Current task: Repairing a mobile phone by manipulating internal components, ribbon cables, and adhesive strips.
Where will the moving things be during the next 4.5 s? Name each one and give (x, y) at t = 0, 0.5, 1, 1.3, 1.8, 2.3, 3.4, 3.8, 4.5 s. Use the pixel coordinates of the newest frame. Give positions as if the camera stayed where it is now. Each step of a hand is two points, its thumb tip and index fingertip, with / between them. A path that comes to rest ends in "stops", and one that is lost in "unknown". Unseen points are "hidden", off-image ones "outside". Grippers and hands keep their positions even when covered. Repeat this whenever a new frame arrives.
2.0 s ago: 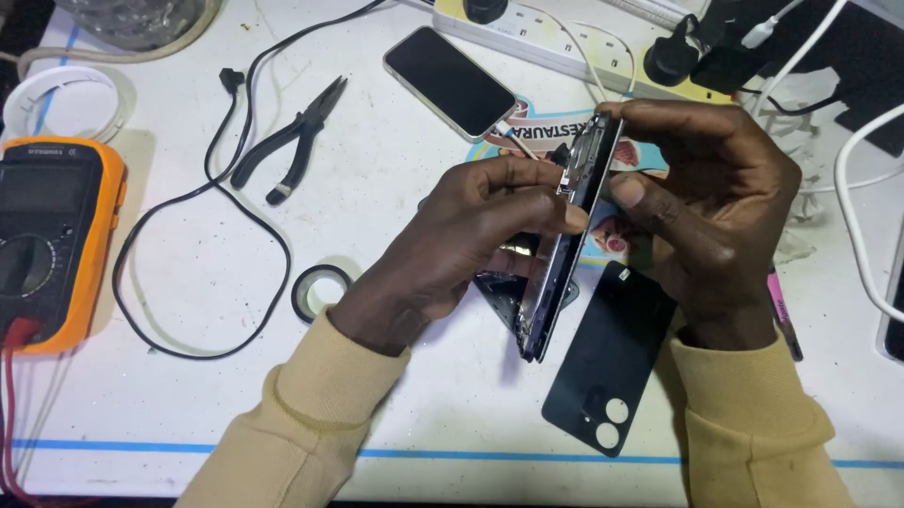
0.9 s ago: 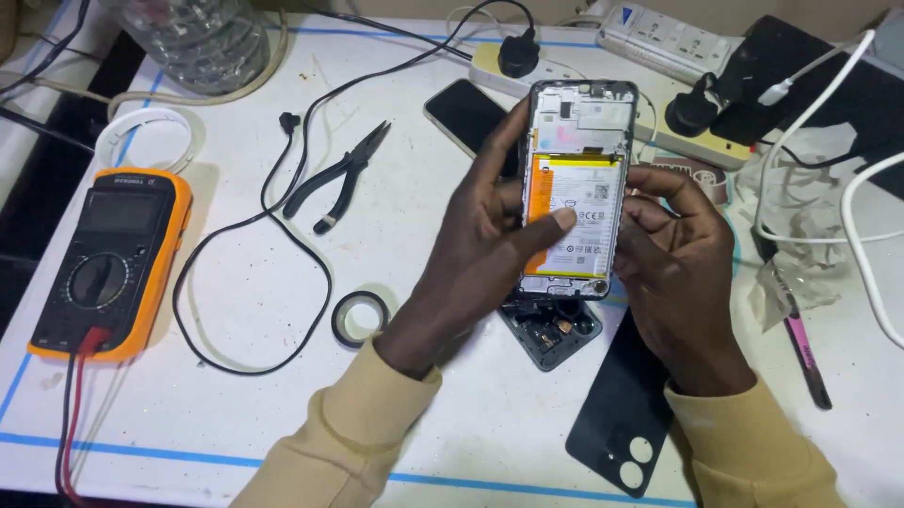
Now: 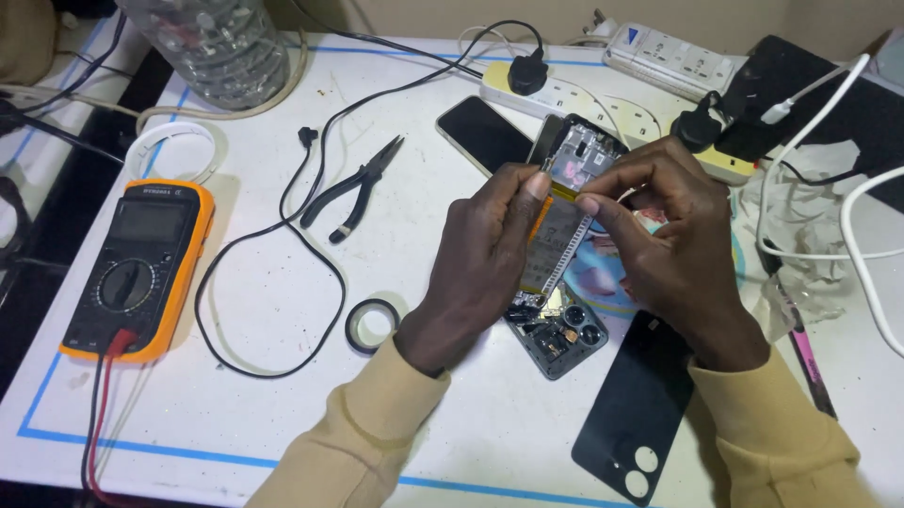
opened phone chassis with battery and screen: (559, 219) (561, 230) (568, 233) (567, 227) (565, 217) (566, 219) (585, 189) (600, 198) (603, 198)
left hand: (540, 180)/(556, 196) (546, 181)/(563, 205) (545, 190)/(571, 201) (539, 188)/(561, 203) (529, 181)/(553, 199) (528, 183)/(551, 200) (564, 206)/(569, 187) (574, 226)/(598, 192) (581, 226)/(598, 190)
right hand: (584, 197)/(594, 193) (589, 213)/(604, 206) (598, 213)/(610, 210) (635, 195)/(627, 189) (621, 205)/(629, 192) (620, 200)/(632, 191) (634, 194)/(625, 222) (629, 215)/(590, 238) (629, 206)/(593, 235)

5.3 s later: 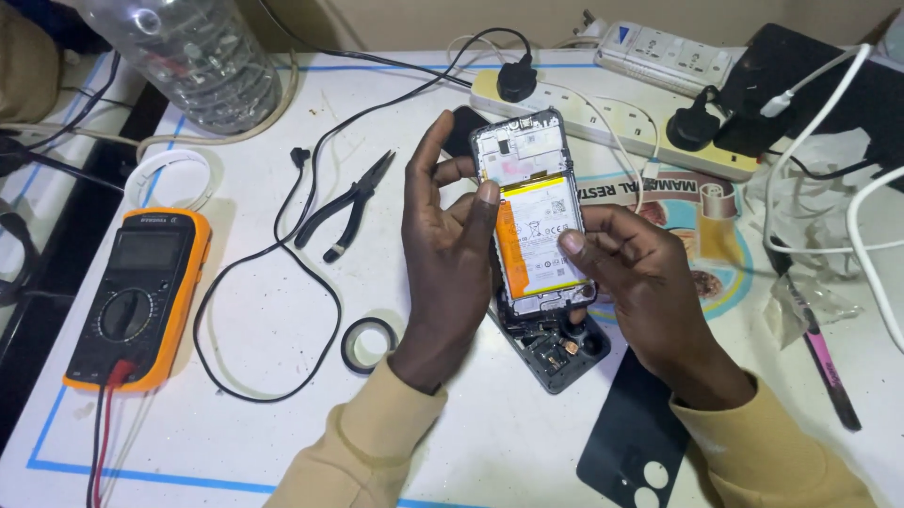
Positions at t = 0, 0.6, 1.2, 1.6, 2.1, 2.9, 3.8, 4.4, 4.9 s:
opened phone chassis with battery and screen: (534, 214) (525, 231) (478, 204) (509, 214) (459, 191) (534, 228) (536, 223) (560, 228) (576, 233)
left hand: (489, 186)/(446, 121) (460, 178)/(581, 203) (409, 162)/(535, 174) (443, 174)/(562, 187) (386, 152)/(513, 155) (484, 197)/(573, 182) (493, 219)/(579, 195) (539, 244)/(566, 201) (555, 241)/(569, 211)
right hand: (566, 241)/(555, 230) (571, 243)/(559, 268) (669, 177)/(599, 255) (712, 191)/(614, 147) (598, 254)/(615, 263) (526, 272)/(549, 232) (527, 279)/(537, 272) (551, 272)/(567, 261) (563, 279)/(572, 277)

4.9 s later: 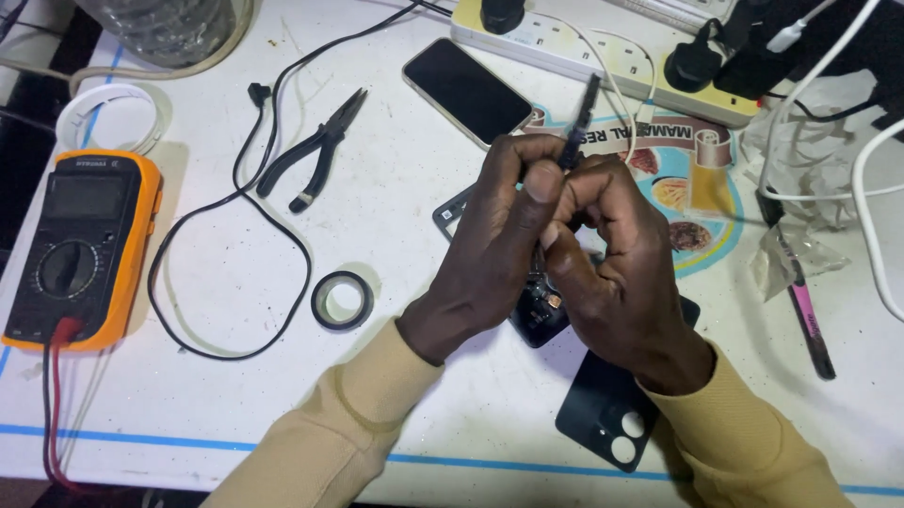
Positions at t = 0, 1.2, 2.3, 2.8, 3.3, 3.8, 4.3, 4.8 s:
opened phone chassis with battery and screen: (565, 172) (515, 175) (514, 152) (516, 150) (513, 153) (520, 159) (548, 180) (557, 198)
left hand: (541, 177)/(558, 151) (467, 123)/(558, 118) (479, 146)/(525, 153) (494, 151)/(530, 122) (487, 164)/(524, 134) (487, 165)/(536, 152) (544, 157)/(561, 144) (554, 152)/(600, 194)
right hand: (549, 223)/(559, 222) (546, 207)/(532, 207) (507, 238)/(554, 215) (511, 240)/(566, 208) (514, 233)/(559, 207) (516, 237)/(553, 209) (539, 220)/(539, 235) (534, 242)/(538, 273)

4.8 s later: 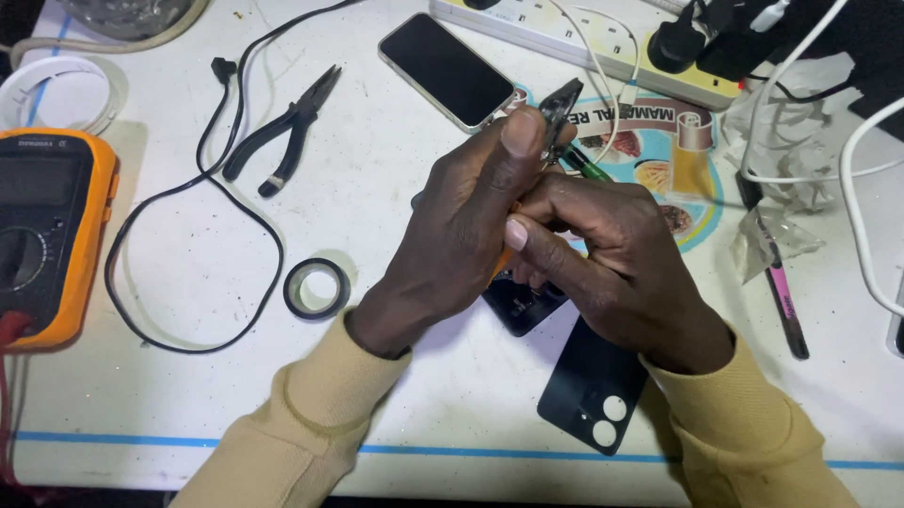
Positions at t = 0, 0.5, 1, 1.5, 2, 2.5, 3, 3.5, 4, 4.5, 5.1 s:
opened phone chassis with battery and screen: (534, 176) (528, 202) (525, 203) (521, 202) (512, 237) (500, 239) (488, 258) (490, 260) (490, 263) (501, 232) (497, 189)
left hand: (528, 123)/(578, 174) (512, 119)/(594, 158) (510, 113)/(608, 166) (506, 102)/(607, 161) (571, 137)/(563, 193) (582, 195)/(567, 206) (562, 183)/(554, 260) (556, 199)/(532, 254) (555, 206)/(527, 249) (558, 158)/(542, 209) (566, 120)/(558, 180)
right hand: (510, 223)/(514, 256) (516, 223)/(521, 262) (517, 220)/(522, 261) (511, 218)/(521, 257) (520, 227)/(548, 263) (514, 239)/(524, 292) (497, 254)/(512, 311) (496, 257)/(513, 324) (492, 253)/(515, 321) (507, 205)/(516, 270) (496, 164)/(500, 224)

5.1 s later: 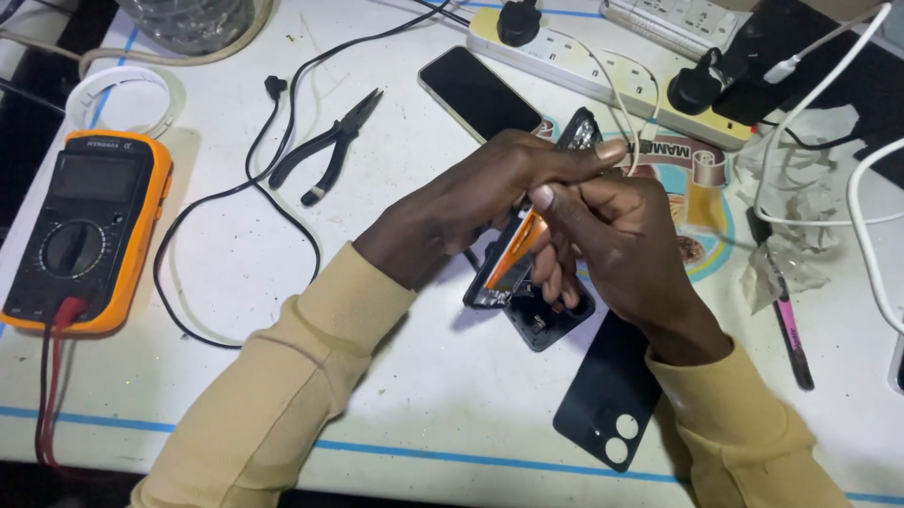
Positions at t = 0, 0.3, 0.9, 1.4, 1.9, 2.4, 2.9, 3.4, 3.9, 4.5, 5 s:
opened phone chassis with battery and screen: (534, 214) (538, 248) (531, 254) (529, 254) stops
left hand: (602, 158)/(591, 210) (618, 199)/(552, 240) (601, 206)/(517, 239) (594, 209)/(522, 241) (593, 213)/(521, 244) (594, 212)/(517, 236) (590, 212)/(512, 232) (588, 211)/(522, 238) (587, 211)/(530, 239) (588, 214)/(525, 240) (583, 215)/(528, 247)
right hand: (536, 192)/(533, 247) (540, 235)/(540, 289) (530, 245)/(532, 292) (529, 243)/(528, 293) stops

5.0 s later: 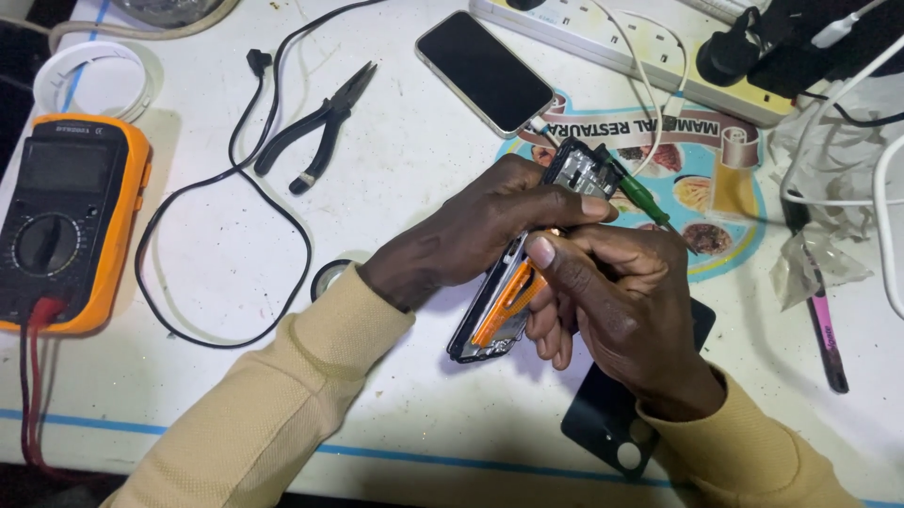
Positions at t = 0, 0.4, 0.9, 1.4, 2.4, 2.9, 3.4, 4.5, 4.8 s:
opened phone chassis with battery and screen: (531, 251) (531, 253) (531, 251) (530, 242) (555, 189) (542, 213) (527, 194) (512, 144) (513, 150)
left hand: (601, 209)/(537, 245) (602, 213)/(533, 237) (604, 211)/(534, 238) (602, 189)/(550, 219) (595, 200)/(556, 164) (573, 249)/(585, 237) (566, 226)/(585, 146) (574, 155)/(517, 113) (596, 147)/(556, 135)
right hand: (538, 244)/(530, 298) (536, 247)/(531, 301) (538, 246)/(529, 299) (550, 236)/(541, 284) (535, 236)/(530, 299) (523, 282)/(530, 363) (558, 253)/(574, 297) (580, 162)/(597, 179) (582, 156)/(595, 170)

